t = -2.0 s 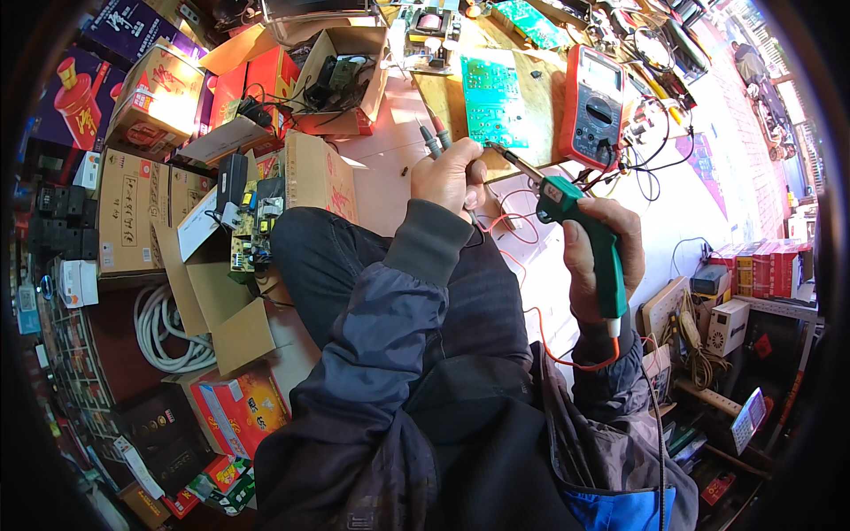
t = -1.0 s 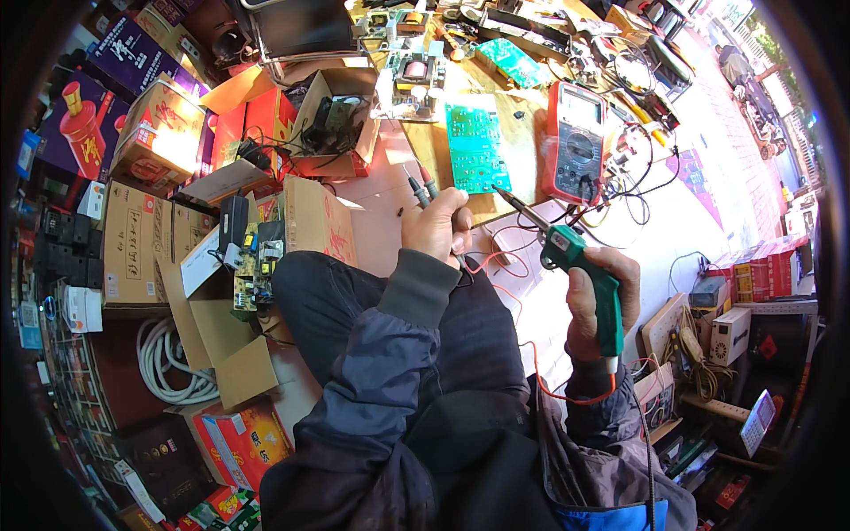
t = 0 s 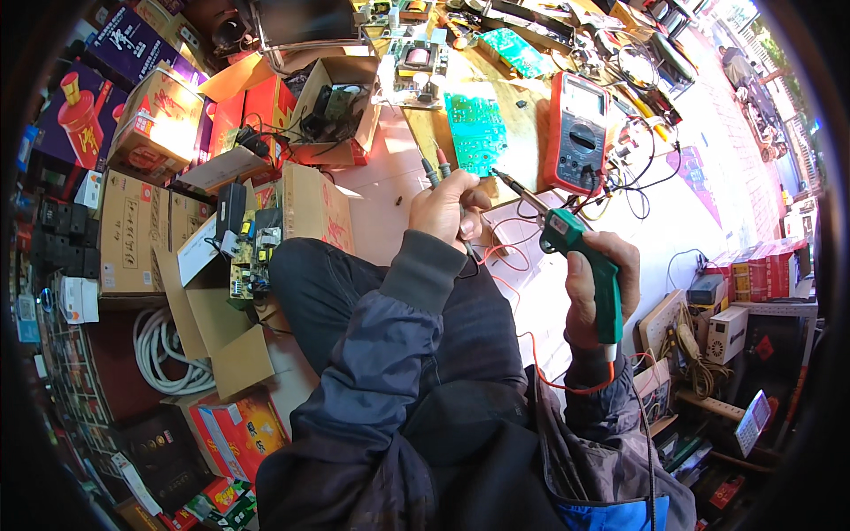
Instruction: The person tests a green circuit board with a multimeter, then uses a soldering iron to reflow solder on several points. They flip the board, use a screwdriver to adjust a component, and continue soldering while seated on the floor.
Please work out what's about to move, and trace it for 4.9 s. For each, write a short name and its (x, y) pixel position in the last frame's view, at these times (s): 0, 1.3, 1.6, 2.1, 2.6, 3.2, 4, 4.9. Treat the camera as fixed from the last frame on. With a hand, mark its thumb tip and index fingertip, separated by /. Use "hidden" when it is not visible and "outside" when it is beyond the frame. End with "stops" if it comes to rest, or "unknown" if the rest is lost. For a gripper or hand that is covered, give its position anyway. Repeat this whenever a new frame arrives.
green soldering gun: (566, 231) hidden (565, 231) (560, 228) (557, 227) (564, 227) (586, 236) (652, 264)
left hand: (470, 175)/(469, 186) (478, 178)/(486, 196) (480, 174)/(485, 192) (478, 174)/(479, 189) (477, 174)/(481, 191) (481, 177)/(482, 196) (476, 179)/(477, 192) (459, 172)/(452, 183)

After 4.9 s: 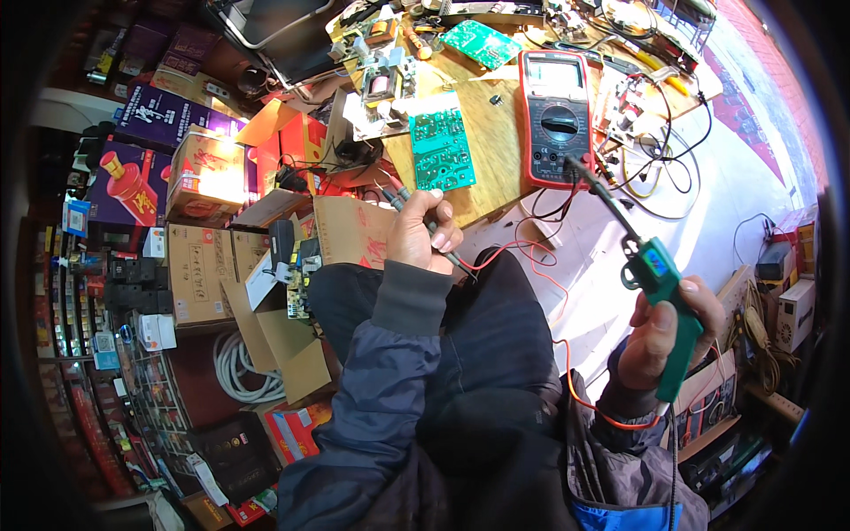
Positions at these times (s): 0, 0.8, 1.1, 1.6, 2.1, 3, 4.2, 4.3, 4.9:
green soldering gun: (655, 269) (683, 262) (684, 267) (722, 273) (675, 286) hidden hidden hidden (582, 228)
gray test probe with black tip: (409, 215) (406, 196) (398, 248) (367, 285) (288, 287) (295, 287) (304, 286) (307, 286) (406, 318)
gray test probe with red tip: (418, 208) (418, 187) (408, 239) (376, 277) (293, 280) (297, 282) hidden hidden (415, 312)
left hand: (436, 192)/(432, 204) (442, 175)/(448, 182) (434, 225)/(440, 242) (396, 260)/(396, 294) (290, 261)/(301, 278) (291, 278)/(301, 289) (300, 285)/(312, 293) (301, 283)/(313, 291) (392, 291)/(429, 288)
right hand: (663, 311)/(692, 279) (692, 298)/(712, 272) (693, 304)/(712, 277) (727, 308)/(746, 292) (664, 298)/(682, 281) (600, 235)/(595, 231) (601, 249)/(607, 241) (601, 250)/(607, 242) (535, 305)/(532, 295)

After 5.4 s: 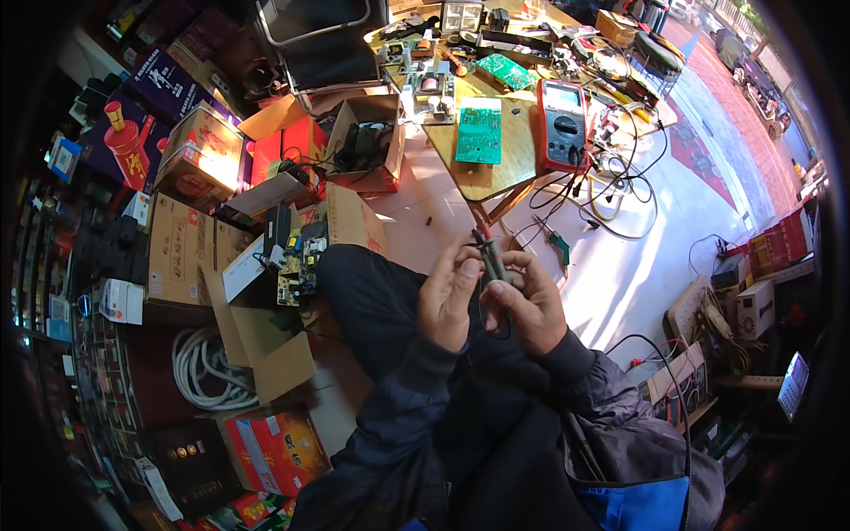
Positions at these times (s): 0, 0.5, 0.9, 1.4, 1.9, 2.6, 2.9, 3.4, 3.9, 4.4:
gray test probe with black tip: (490, 268) (458, 260) (412, 196) (427, 192) (436, 194) (441, 197) (443, 197) (446, 198) (446, 200) hidden
gray test probe with red tip: (497, 263) (509, 228) (553, 184) (562, 194) (551, 198) (546, 192) stops
left hand: (474, 265)/(477, 237) (456, 243)/(456, 213) (429, 185)/(434, 173) (448, 180)/(454, 170) (457, 183)/(458, 171) (461, 184)/(463, 172) stops
right hand: (495, 287)/(493, 265) (508, 239)/(498, 211) (578, 207)/(533, 177) (550, 194)/(543, 180) (531, 195)/(537, 187) (525, 184)/(530, 183) stops

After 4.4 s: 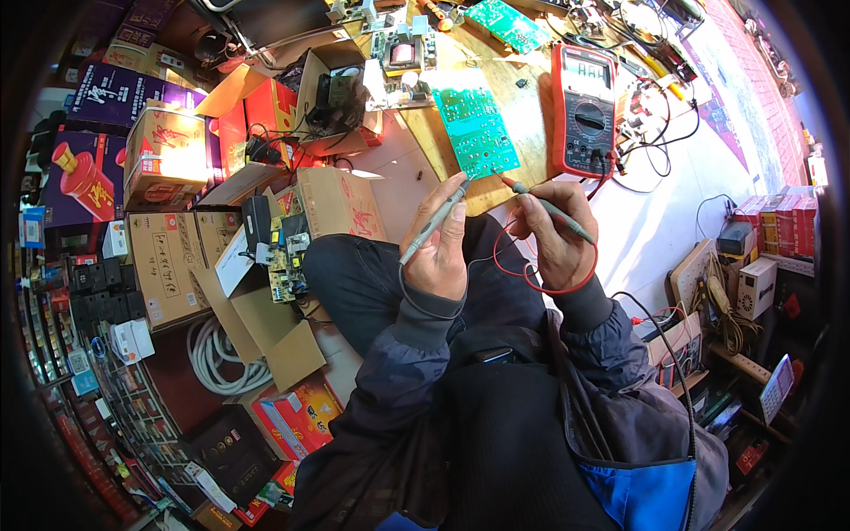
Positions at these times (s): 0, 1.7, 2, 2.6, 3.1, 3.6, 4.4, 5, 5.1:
green circuit board: (475, 129) (475, 129) (475, 129) (475, 129) (475, 124) (475, 125) (501, 163) (478, 154) (477, 152)
gray test probe with black tip: hidden (437, 268) (464, 279) (574, 244) (507, 149) (536, 155) (540, 256) (543, 223) (545, 223)
gray test probe with red tip: (552, 210) (561, 246) (511, 278) (587, 242) (518, 146) (546, 155) (550, 260) (552, 225) (553, 223)
right hand: (531, 201)/(532, 196) (541, 234)/(543, 202) (523, 297)/(505, 236) (572, 265)/(585, 195) (468, 184)/(519, 139) (492, 157)/(513, 149) (565, 196)/(513, 198) (528, 213)/(513, 233) (525, 223)/(518, 242)

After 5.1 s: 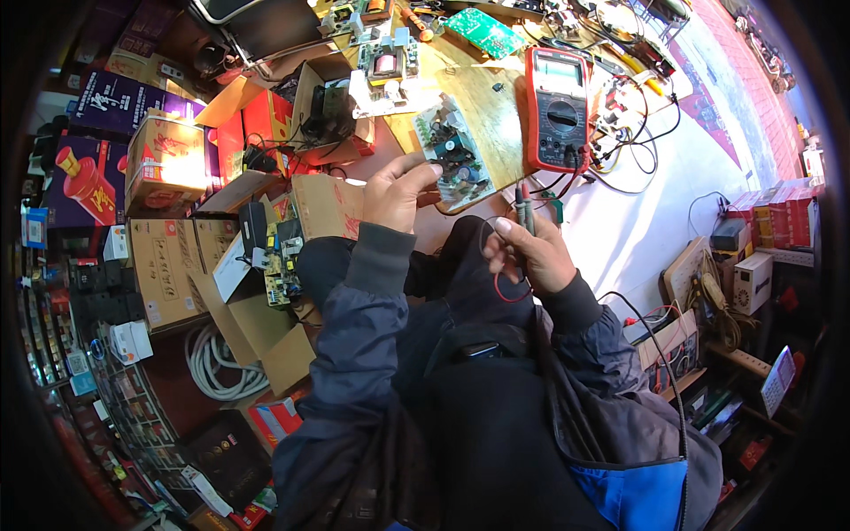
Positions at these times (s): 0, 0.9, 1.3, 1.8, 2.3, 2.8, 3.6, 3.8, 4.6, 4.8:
gray test probe with black tip: (521, 216) (539, 200) (700, 115) (593, 25) (586, 36) (586, 36) (586, 36) (586, 36) hidden hidden
gray test probe with red tip: (529, 216) (548, 201) (709, 121) (601, 24) (598, 31) (598, 31) (598, 31) (598, 31) hidden hidden
left hand: (433, 168)/(434, 158) (425, 165)/(421, 157) (384, 183)/(378, 169) (373, 223)/(373, 213) (375, 224)/(376, 214) (386, 222)/(389, 212) (394, 215)/(399, 207) (401, 214)/(405, 206) (393, 217)/(385, 251) (398, 216)/(392, 251)
right hand: (503, 218)/(498, 238) (528, 216)/(525, 189) (687, 130)/(686, 113) (600, 40)/(589, 25) (619, 50)/(619, 32) (658, 137)/(655, 137) (647, 148)/(643, 150) (634, 150)/(632, 157) (578, 253)/(570, 240) (639, 214)/(635, 206)

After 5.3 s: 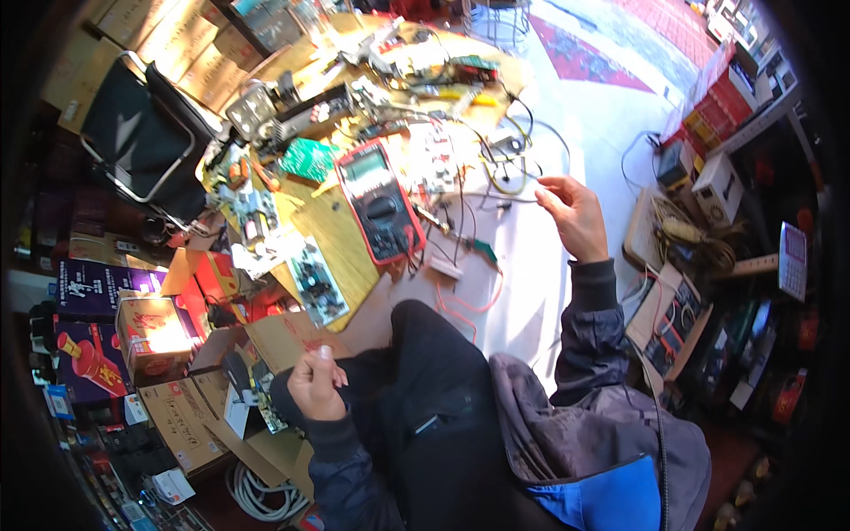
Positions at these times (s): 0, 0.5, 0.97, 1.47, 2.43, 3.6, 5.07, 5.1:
red multimeter: (380, 202) (380, 202) (380, 202) (380, 202) (361, 216) (375, 262) (374, 213) (374, 213)
left hand: (322, 348)/(327, 373) (313, 346)/(319, 373) (318, 349)/(326, 373) (319, 344)/(325, 369) (337, 377)/(345, 387) (340, 373)/(345, 396) (333, 363)/(336, 385) (333, 363)/(336, 385)
right hand: (539, 191)/(539, 182) outside (534, 308)/(527, 300) (412, 264)/(408, 212) (377, 258)/(385, 195) (413, 310)/(410, 241) (479, 222)/(493, 178) (496, 212)/(510, 173)

